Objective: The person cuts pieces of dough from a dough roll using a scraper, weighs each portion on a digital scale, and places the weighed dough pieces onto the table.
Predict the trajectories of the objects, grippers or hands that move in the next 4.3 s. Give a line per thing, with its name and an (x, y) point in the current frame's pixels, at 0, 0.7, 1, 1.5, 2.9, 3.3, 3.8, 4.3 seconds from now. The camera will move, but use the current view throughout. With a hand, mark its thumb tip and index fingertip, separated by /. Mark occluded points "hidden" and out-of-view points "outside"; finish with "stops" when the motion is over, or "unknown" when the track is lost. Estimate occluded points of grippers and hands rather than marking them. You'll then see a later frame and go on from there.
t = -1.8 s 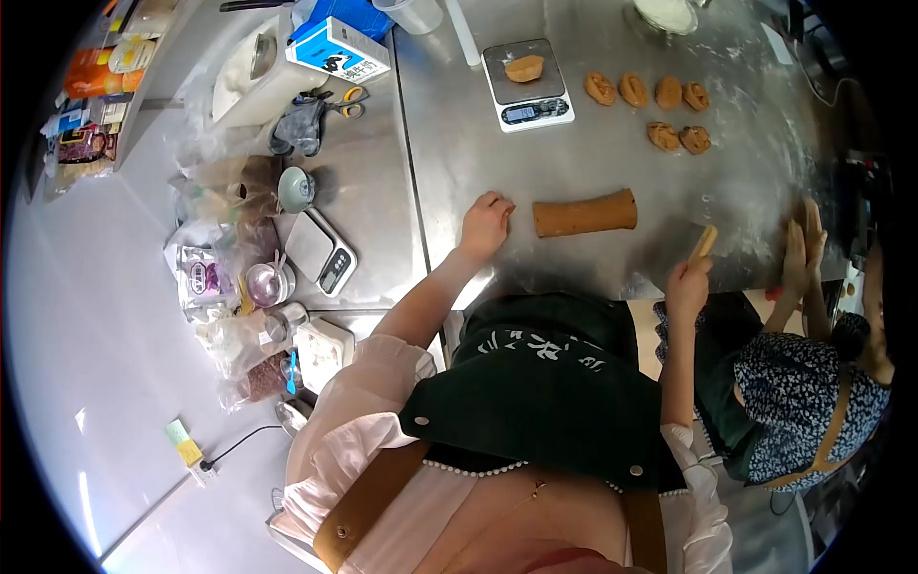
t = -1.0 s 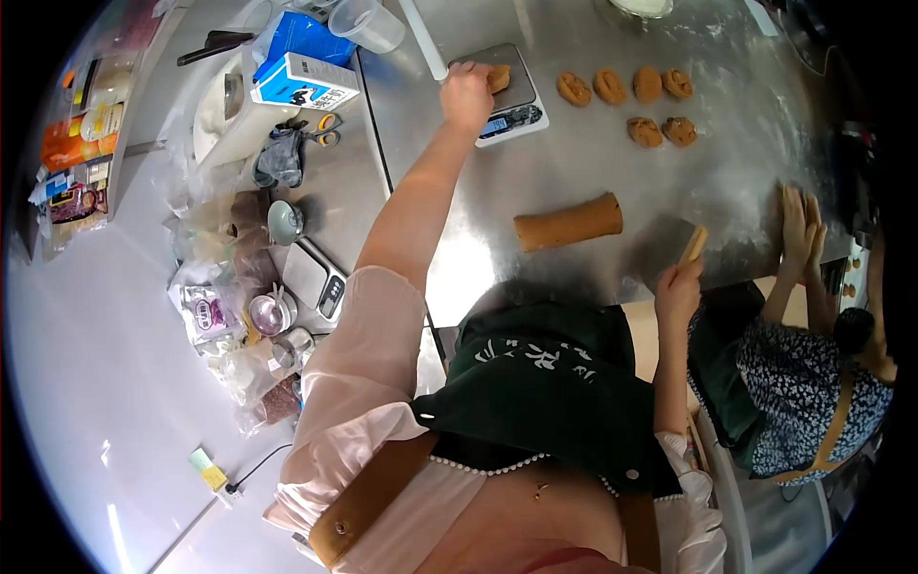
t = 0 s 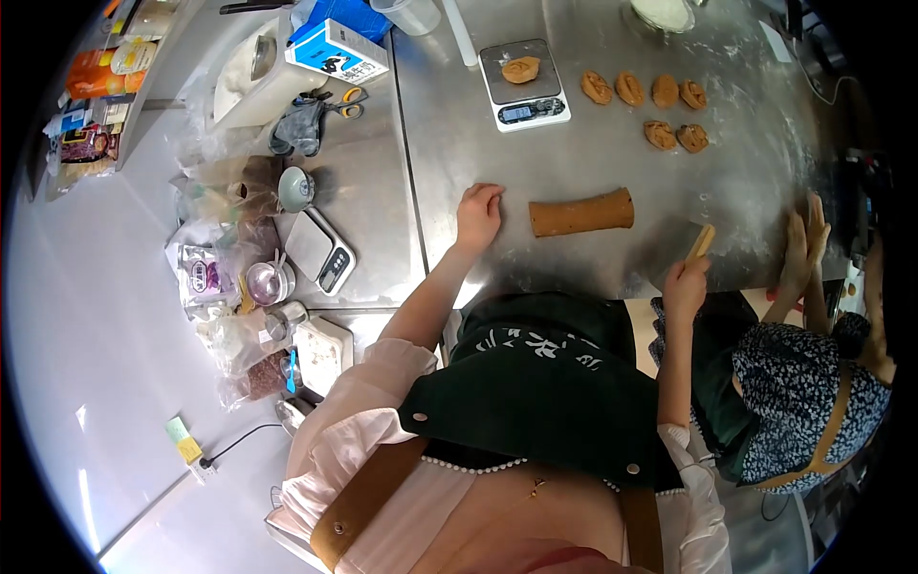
dough scraper with wooden handle: (684, 245) (684, 244) (623, 201) (539, 201) (676, 243) (676, 256) (679, 252) (682, 251)
left hand: (495, 198)/(501, 192) (522, 205)/(534, 196) (523, 203)/(532, 194) (520, 208)/(524, 202) (497, 162)/(500, 153) (524, 63)/(528, 56) (480, 91)/(479, 77) (475, 117)/(475, 109)
right hand: (681, 259)/(697, 261) (681, 256)/(696, 256) (616, 227)/(630, 221) (535, 223)/(557, 205) (676, 251)/(695, 246) (677, 263)/(692, 257) (681, 264)/(698, 258) (681, 264)/(698, 262)

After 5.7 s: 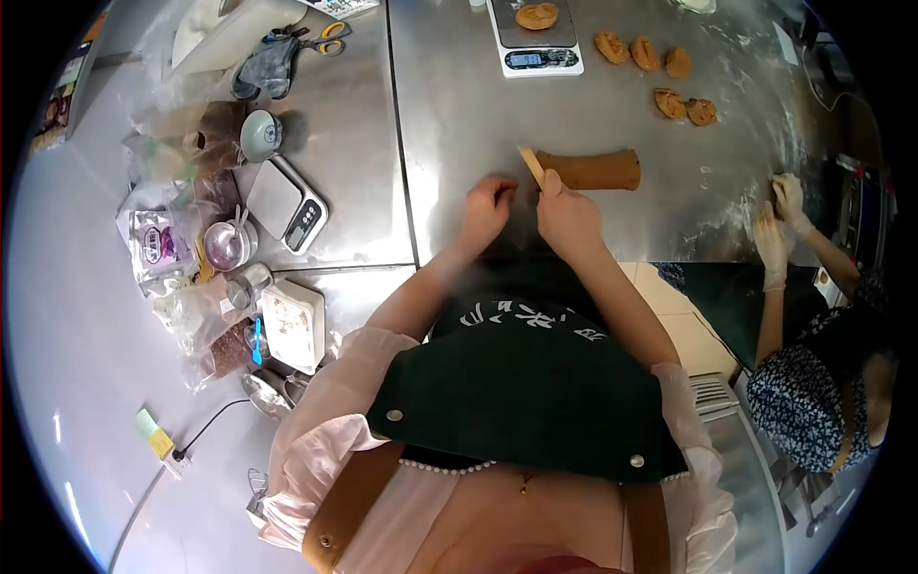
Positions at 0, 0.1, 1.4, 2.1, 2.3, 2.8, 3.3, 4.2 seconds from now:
dough scraper with wooden handle: (532, 168) (529, 162) (682, 239) (684, 238) (681, 229) (680, 229) (681, 229) (507, 136)
small dough scrap: hidden hidden (512, 174) (536, 15) (533, 15) (528, 15) (523, 16) (486, 138)
left hand: (509, 194)/(512, 185) (507, 192)/(509, 181) (506, 178)/(511, 163) (530, 15)/(538, 6) (511, 12)/outside (507, 9)/outside (523, 16)/(526, 2) (487, 140)/(485, 133)
right hand: (541, 197)/(550, 176) (538, 187)/(548, 168) (681, 246)/(696, 245) (683, 250)/(696, 248) (681, 244)/(696, 240) (681, 241)/(695, 239) (680, 242)/(697, 237) (512, 167)/(525, 149)

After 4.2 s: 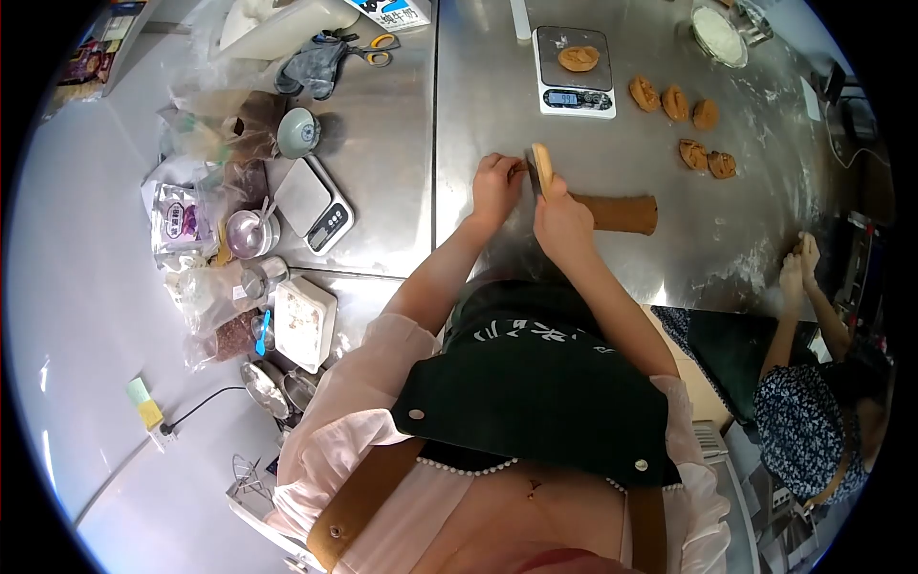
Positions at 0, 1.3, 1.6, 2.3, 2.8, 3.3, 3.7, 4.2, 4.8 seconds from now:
dough scraper with wooden handle: (539, 171) (691, 288) (689, 287) (692, 287) (691, 286) (688, 284) (690, 266) (553, 161) (549, 152)
left hand: (519, 172)/(518, 164) (575, 52)/(578, 50) (566, 54)/(574, 44) (515, 109)/(518, 100) (575, 65)/(581, 45) (572, 61)/(572, 51) (551, 88)/(554, 83) (532, 159)/(533, 146) (517, 143)/(520, 137)
right hand: (540, 201)/(554, 185) (684, 299)/(701, 298) (683, 299)/(700, 298) (685, 299)/(700, 297) (684, 300)/(702, 297) (685, 295)/(701, 293) (682, 280)/(699, 274) (552, 188)/(569, 173) (548, 174)/(567, 160)

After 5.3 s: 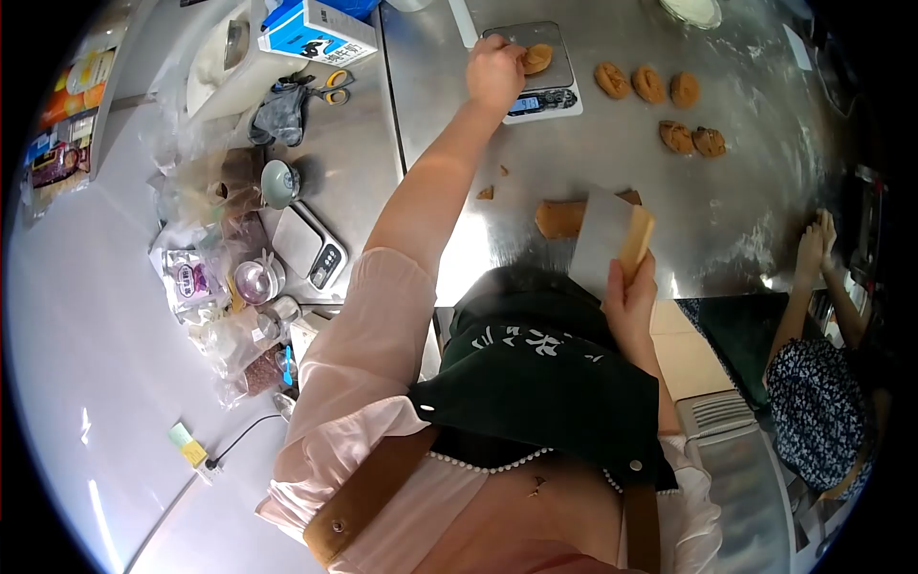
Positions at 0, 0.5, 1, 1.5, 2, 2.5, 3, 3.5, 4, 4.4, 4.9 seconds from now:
dough scraper with wooden handle: (612, 241) (684, 275) (678, 269) (685, 266) (689, 274) (667, 261) (571, 227) (554, 205) (639, 219) (643, 233) (642, 229)
brown dough piece: (536, 59) (536, 59) (536, 59) (541, 56) (728, 95) (710, 96) stops
brown dough piece: hidden hidden hidden hidden hidden hidden hidden (541, 207) (541, 176) (541, 56) (528, 53)
left hand: (516, 58)/(522, 52) (486, 65)/(492, 44) (509, 60)/(509, 41) (538, 70)/(549, 47) (708, 100)/(729, 98) (613, 139)/(633, 126) (538, 230)/(543, 204) (546, 226)/(541, 196) (545, 189)/(539, 162) (531, 65)/(542, 29) (500, 66)/(492, 28)
right hand: (616, 262)/(635, 241) (682, 286)/(703, 278) (677, 281)/(697, 278) (676, 282)/(695, 276) (679, 292)/(698, 282) (659, 287)/(681, 267) (569, 258)/(585, 237) (552, 234)/(564, 215) (632, 247)/(652, 232) (638, 258)/(655, 244) (638, 254)/(657, 239)

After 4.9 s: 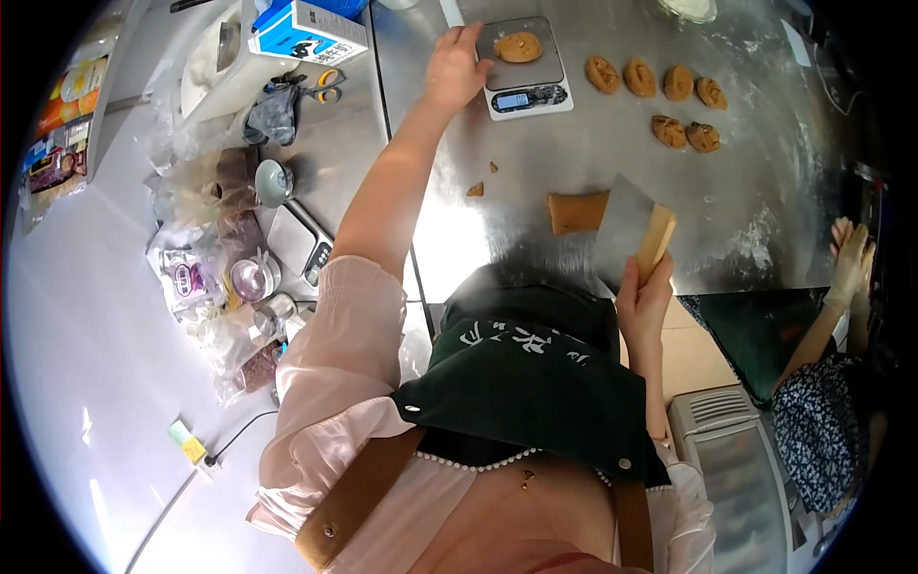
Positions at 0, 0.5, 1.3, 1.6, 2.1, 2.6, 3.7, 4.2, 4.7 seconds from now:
dough scraper with wooden handle: (635, 232) (634, 231) (669, 245) (693, 268) (592, 229) (570, 202) (677, 253) stops
brown dough piece: (518, 47) (525, 47) (627, 40) (663, 55) (652, 46) stops
brown dough piece: hidden hidden hidden hidden hidden (560, 216) (516, 44) stops
left hand: (489, 61)/(479, 23) (520, 60)/(510, 22) (617, 50)/(632, 32) (653, 55)/(672, 44) (551, 211)/(561, 192) (555, 217)/(558, 194) (519, 58)/(497, 28) (458, 145)/(453, 132) (477, 195)/(475, 184)
right hand: (631, 260)/(652, 244) (631, 257)/(652, 240) (661, 275)/(681, 261) (685, 290)/(704, 280) (591, 260)/(608, 240) (571, 234)/(583, 216) (674, 265)/(687, 264) stops

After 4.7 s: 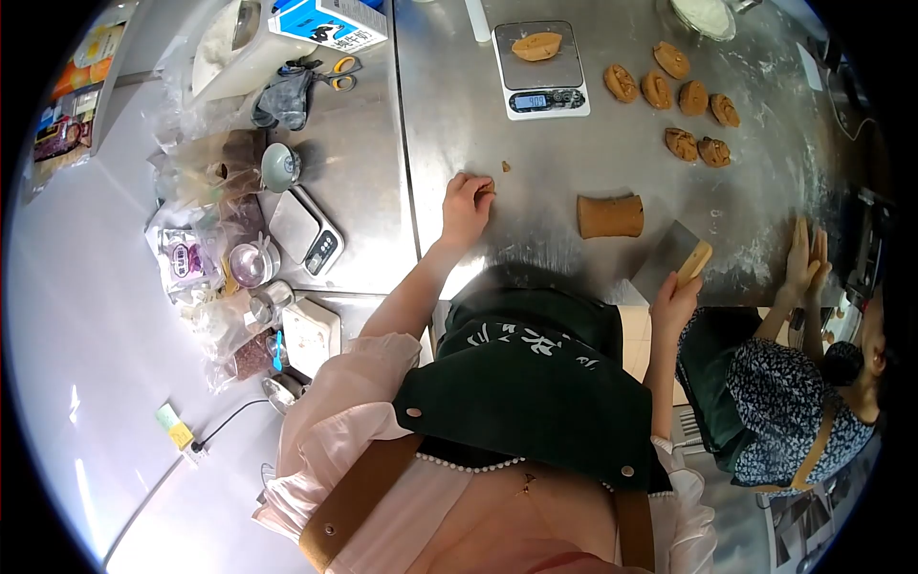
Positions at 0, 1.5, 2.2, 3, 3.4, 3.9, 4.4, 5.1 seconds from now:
dough scraper with wooden handle: (674, 260) (675, 260) (675, 258) (561, 215) (546, 198) (574, 203) (619, 246) (682, 277)
small dough scrap: (488, 188) hidden hidden (533, 184) (528, 187) (535, 184) stops
left hand: (488, 193)/(487, 182) (501, 42)/(505, 35) (533, 45)/(537, 37) (529, 188)/(530, 178) (521, 192)/(525, 182) (499, 176)/(505, 168) (527, 47)/(538, 40) (475, 50)/(479, 42)
right hand: (672, 273)/(688, 272) (675, 275)/(691, 273) (674, 273)/(691, 271) (561, 244)/(579, 222) (549, 226)/(563, 207) (571, 231)/(591, 214) (614, 279)/(635, 261) (678, 290)/(697, 286)

